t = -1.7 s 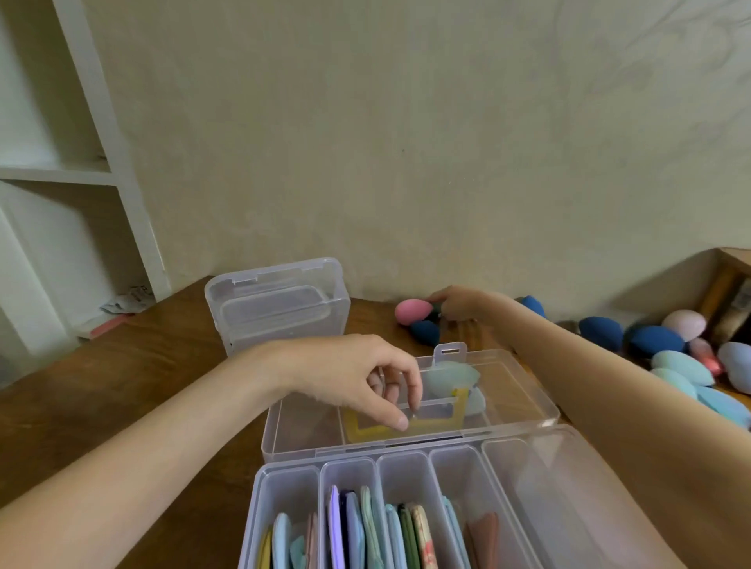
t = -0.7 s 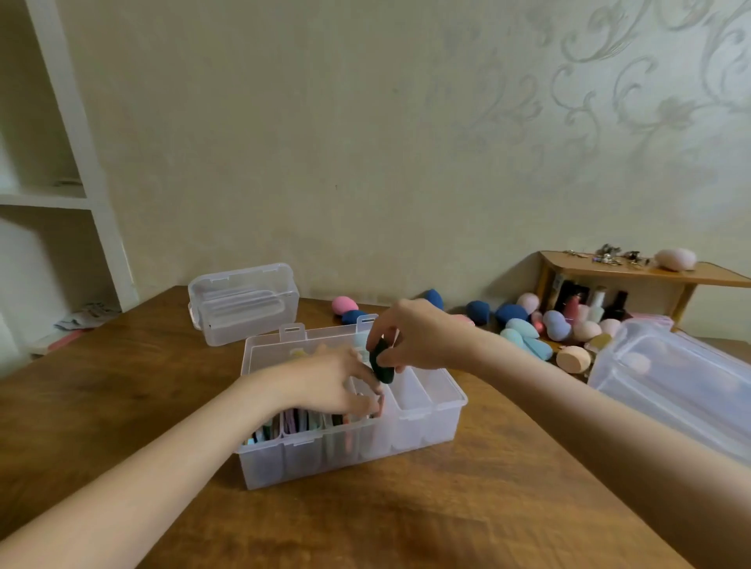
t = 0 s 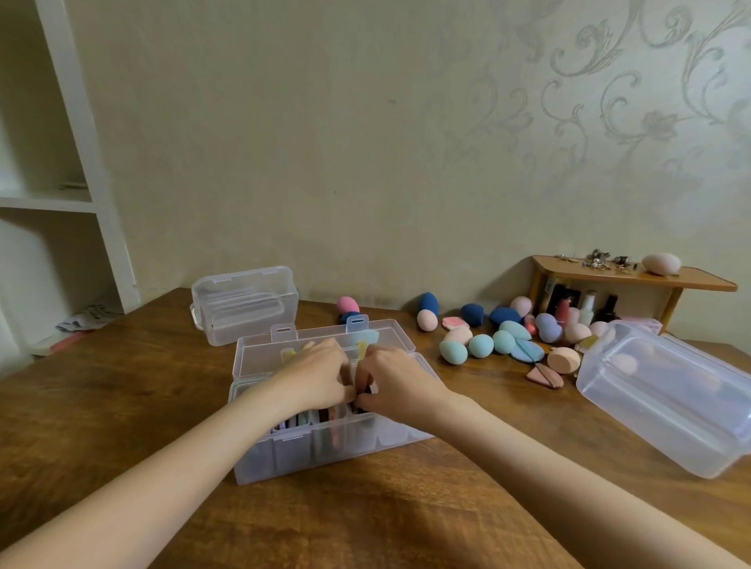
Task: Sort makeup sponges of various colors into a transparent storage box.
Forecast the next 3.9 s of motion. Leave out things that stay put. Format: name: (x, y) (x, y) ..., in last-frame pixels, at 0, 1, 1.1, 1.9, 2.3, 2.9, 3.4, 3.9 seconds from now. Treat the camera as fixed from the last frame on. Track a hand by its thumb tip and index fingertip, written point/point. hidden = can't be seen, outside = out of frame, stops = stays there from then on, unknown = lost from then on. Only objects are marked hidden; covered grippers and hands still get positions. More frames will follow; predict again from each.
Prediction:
small dark green puff: (359, 401) (406, 381) stops
gray-blue flat puff: hidden hidden hidden (402, 324) (417, 360) (407, 358) stops
left hand: (353, 384)/(350, 380) (342, 392)/(343, 385) (343, 392)/(345, 385) (376, 380)/(378, 374) (399, 365)/(410, 363) (399, 375)/(410, 364) (396, 380)/(404, 373) (389, 375)/(392, 363)
right hand: (354, 390)/(355, 387) (396, 347)/(394, 333) (387, 357)/(386, 348) (403, 310)/(417, 308) (416, 342)/(420, 333) (404, 345)/(405, 339) (406, 351)/(407, 337) (407, 357)/(406, 347)

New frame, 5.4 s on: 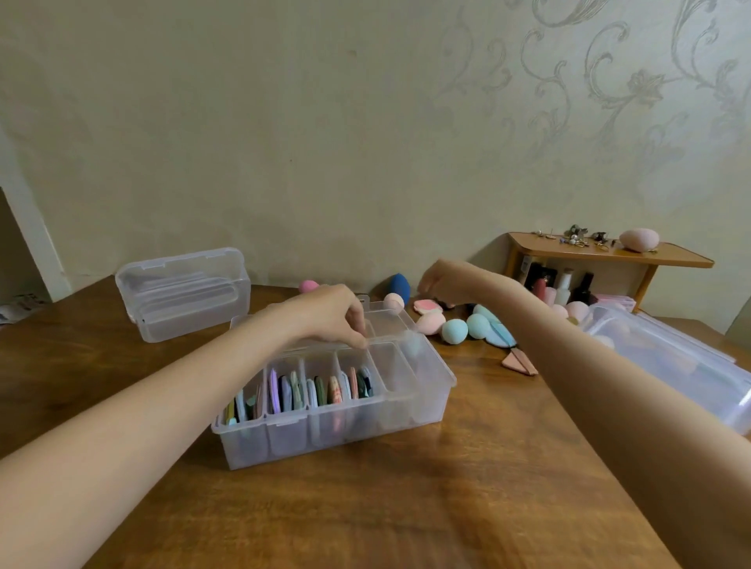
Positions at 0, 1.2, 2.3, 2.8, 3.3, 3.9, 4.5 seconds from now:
large clear box with hinged lid: (669, 361) (669, 361) (669, 361) (669, 361) (687, 369) (687, 370) (689, 380)
bright pink flat puff: (427, 306) (427, 306) (414, 361) (409, 385) (417, 384) hidden hidden
light blue flat puff: (500, 336) (500, 336) (500, 336) (500, 336) (500, 336) (503, 337) (462, 312)
left hand: (370, 343)/(364, 339) (377, 357)/(384, 339) (401, 351)/(420, 335) (418, 371)/(426, 375) (429, 362)/(433, 370) (434, 371)/(434, 382) (423, 365)/(427, 370)
right hand: (428, 291)/(426, 294) (456, 325)/(446, 316) (402, 359)/(400, 354) (510, 367)/(502, 358) (520, 365)/(490, 339) (501, 342)/(495, 330) (466, 296)/(456, 294)

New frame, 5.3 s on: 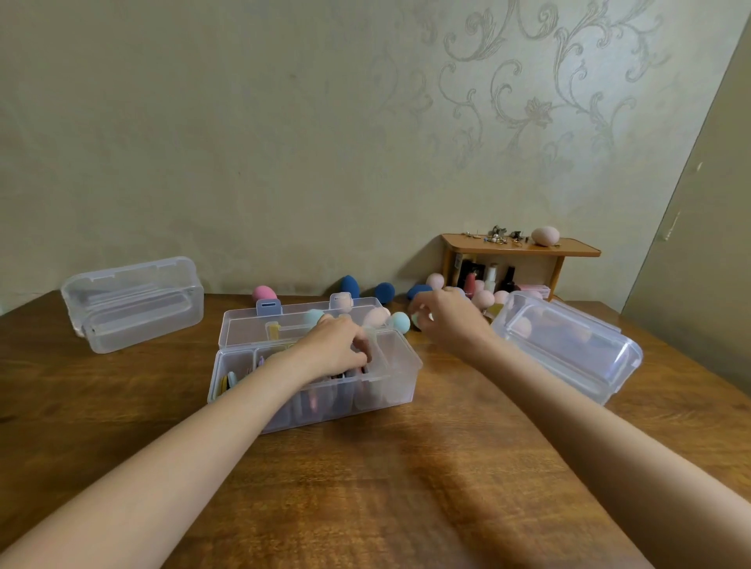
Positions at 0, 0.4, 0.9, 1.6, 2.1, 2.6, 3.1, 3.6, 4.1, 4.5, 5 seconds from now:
large clear box with hinged lid: (569, 344) (617, 361) (630, 372) stops
dusty pink triangular puff: (456, 345) (456, 345) (457, 340) (446, 332) (381, 359) (383, 368) stops
mauve flat puff: hidden hidden (510, 343) (510, 343) (510, 343) (482, 351) (456, 358) (408, 340) (403, 359) hidden hidden
mauve flat puff: hidden hidden (509, 350) (509, 350) (509, 350) (480, 360) (451, 370) (449, 371) (446, 372) (446, 360) (408, 341)
left hand: (366, 353)/(371, 356) (374, 350)/(378, 353) (390, 366)/(385, 361) (385, 360)/(384, 355) (384, 356)/(376, 346) (399, 347)/(405, 352) (398, 346)/(408, 352) (391, 359)/(398, 329) (397, 346)/(409, 350) (401, 355)/(404, 359) (398, 354)/(392, 367)
right hand: (429, 319)/(420, 317) (492, 353)/(484, 344) (459, 357)/(445, 338) (443, 315)/(443, 318) (376, 342)/(383, 350) (478, 335)/(473, 326) (445, 349)/(453, 352) (407, 316)/(410, 317) (429, 326)/(413, 330) (438, 365)/(441, 354) (402, 341)/(409, 339)

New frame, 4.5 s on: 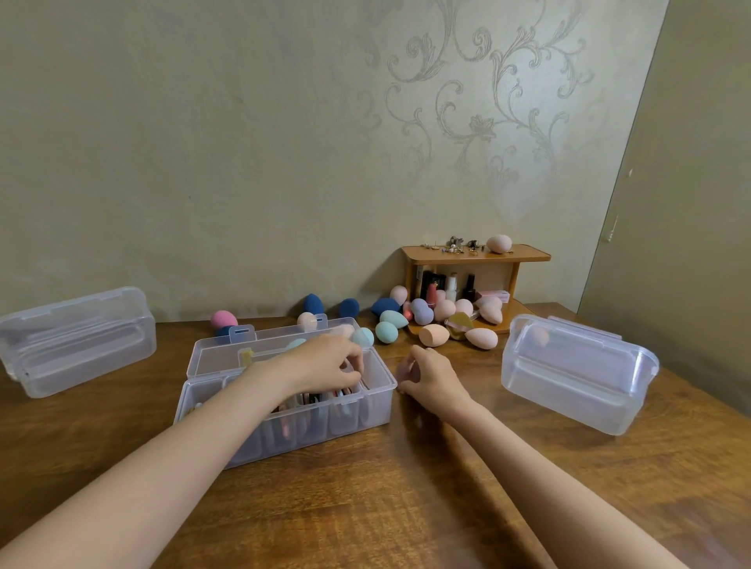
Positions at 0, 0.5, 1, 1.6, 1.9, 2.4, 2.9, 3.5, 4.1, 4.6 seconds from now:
large clear box with hinged lid: (578, 372) (578, 372) (578, 372) (578, 372) (578, 372) (578, 372) (578, 372) (578, 372) (663, 390) (691, 411)
mauve flat puff: (406, 373) (365, 358) (363, 377) (371, 388) stops
olive yellow flat puff: (459, 323) (459, 323) (459, 323) (454, 319) (451, 323) (364, 335) (368, 368) (371, 373) (379, 377) (386, 379)
left hand: (360, 372)/(364, 376) (357, 371)/(350, 386) (359, 374)/(364, 378) (368, 368)/(372, 374) (372, 368)/(370, 378) (367, 375)/(357, 379) (370, 371)/(365, 366) (378, 379)/(374, 373) (378, 380)/(377, 371) (387, 358)/(379, 366)
right hand: (401, 379)/(402, 368) (360, 358)/(368, 355) (359, 378)/(362, 359) (454, 318)/(457, 322) (452, 327)/(451, 327) (357, 343)/(358, 325) (368, 371)/(364, 371) (412, 335)/(407, 313) (560, 367)/(552, 350) (539, 313)/(539, 312)

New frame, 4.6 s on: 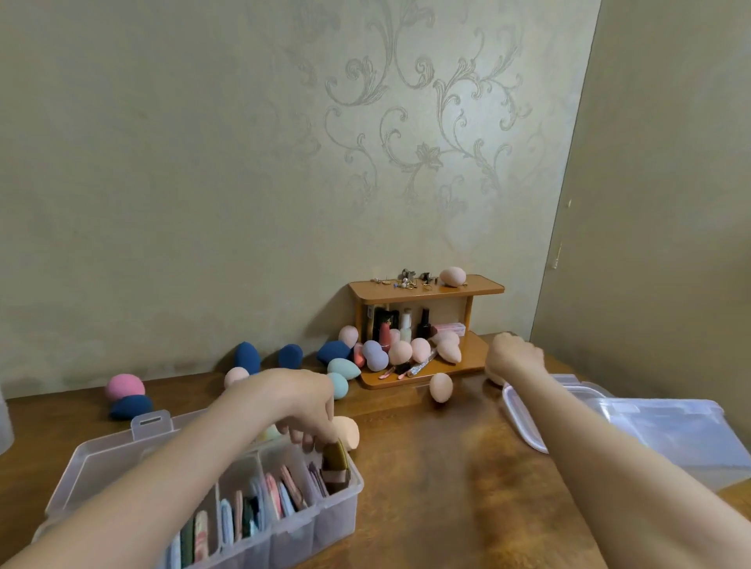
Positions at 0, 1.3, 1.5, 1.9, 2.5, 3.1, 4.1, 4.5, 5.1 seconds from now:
olive yellow flat puff: (334, 463) (338, 481) (331, 489) hidden hidden hidden hidden hidden hidden
dark green flat puff: hidden (378, 445) (356, 507) (332, 514) (346, 514) (343, 532) (301, 536) hidden hidden
left hand: (335, 433)/(326, 441) (340, 445)/(332, 453) (332, 450)/(330, 431) (328, 462)/(323, 451) (330, 445)/(335, 435) (332, 459)/(340, 437) (314, 441)/(316, 445) unknown
right hand: (499, 355)/(499, 351) (374, 389)/(377, 377) (358, 406)/(351, 391) (333, 440)/(322, 418) (331, 466)/(334, 415) (343, 432)/(331, 417) (328, 451)/(331, 444) unknown

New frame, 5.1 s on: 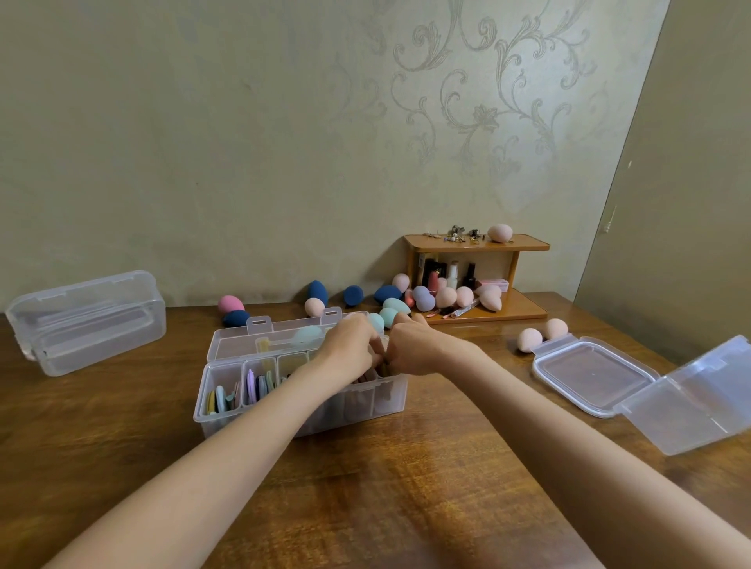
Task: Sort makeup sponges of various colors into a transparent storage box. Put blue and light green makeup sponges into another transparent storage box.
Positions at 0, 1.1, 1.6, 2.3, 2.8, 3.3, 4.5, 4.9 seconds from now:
clear compartment box with yellow handle: (303, 385) (305, 387) (271, 407) (263, 414) (241, 412) (200, 387) outside outside
small clear lidded box: (88, 321) (88, 321) (88, 321) (88, 321) (88, 321) (88, 321) (125, 263) (220, 339)
left hand: (374, 348)/(378, 343) (220, 355)/(207, 338) (181, 367)/(162, 319) (254, 432)/(221, 412) (189, 422)/(202, 377) (169, 406)/(174, 356) outside/(15, 345) (133, 305)/(134, 294)
right hand: (384, 358)/(391, 355) (371, 334)/(374, 324) (351, 347)/(347, 318) (309, 395)/(319, 377) (281, 396)/(273, 367) (260, 377)/(245, 355) (162, 278)/(168, 267) (250, 363)/(246, 348)

